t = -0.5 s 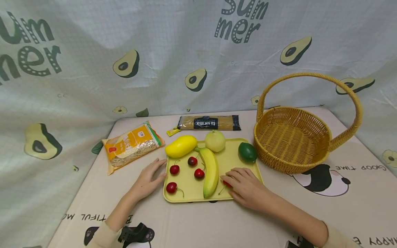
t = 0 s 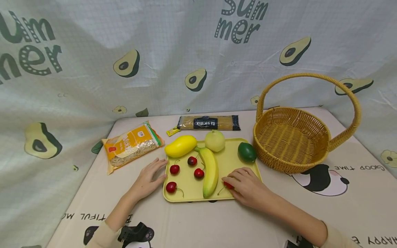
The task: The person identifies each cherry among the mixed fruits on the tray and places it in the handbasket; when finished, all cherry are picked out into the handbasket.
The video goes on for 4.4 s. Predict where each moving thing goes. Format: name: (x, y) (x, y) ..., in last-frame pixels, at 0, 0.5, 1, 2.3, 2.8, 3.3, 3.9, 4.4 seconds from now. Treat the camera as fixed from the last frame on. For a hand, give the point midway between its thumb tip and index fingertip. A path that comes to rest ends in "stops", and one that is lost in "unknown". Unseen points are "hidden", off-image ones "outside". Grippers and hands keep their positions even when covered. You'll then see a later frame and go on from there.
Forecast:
bright red cherry: (228, 185) (230, 182) (230, 181) (251, 146) (264, 135) (265, 137) (263, 144) (263, 145)
right hand: (223, 184) (224, 183) (226, 182) (247, 149) (261, 136) (262, 138) (262, 146) (260, 147)

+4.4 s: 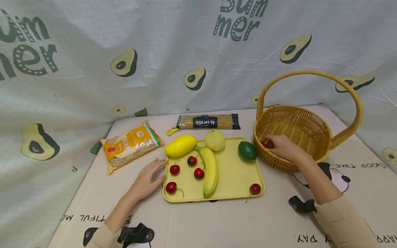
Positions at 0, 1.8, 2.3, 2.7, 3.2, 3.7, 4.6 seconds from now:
right hand: (261, 146) (256, 135) (239, 143) (226, 152) (208, 163) (197, 167) (194, 174)

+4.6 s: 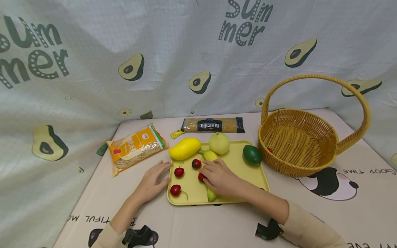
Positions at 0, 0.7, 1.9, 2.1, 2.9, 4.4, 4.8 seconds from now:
red cherry with a dark patch: (202, 177) (202, 181) (203, 177) (205, 175) (206, 168) (229, 169) (229, 169)
right hand: (198, 176) (197, 181) (197, 180) (198, 178) (202, 170) (232, 160) (228, 163)

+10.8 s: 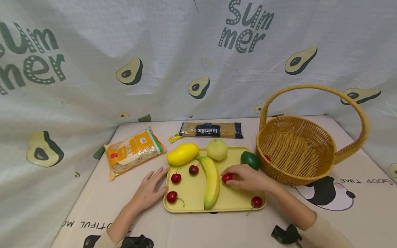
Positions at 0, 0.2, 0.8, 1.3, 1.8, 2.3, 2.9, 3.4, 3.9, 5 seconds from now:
red cherry with a dark patch: (227, 178) (227, 179) (228, 174) (243, 161) (262, 147) (273, 142) (274, 151) (270, 154) (269, 153) hidden
right hand: (221, 180) (221, 180) (223, 175) (237, 162) (256, 148) (267, 143) (269, 152) (268, 152) (267, 153) (257, 147)

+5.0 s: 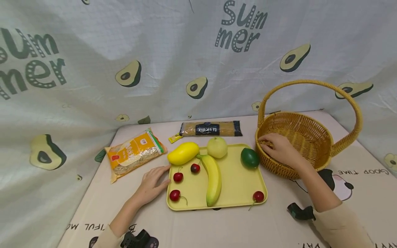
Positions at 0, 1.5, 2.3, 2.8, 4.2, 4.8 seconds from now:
dark red cherry: (258, 197) (258, 197) (258, 197) (257, 193) (271, 155) (274, 145)
right hand: (257, 144) (252, 191) (253, 201) (252, 197) (267, 158) (270, 146)

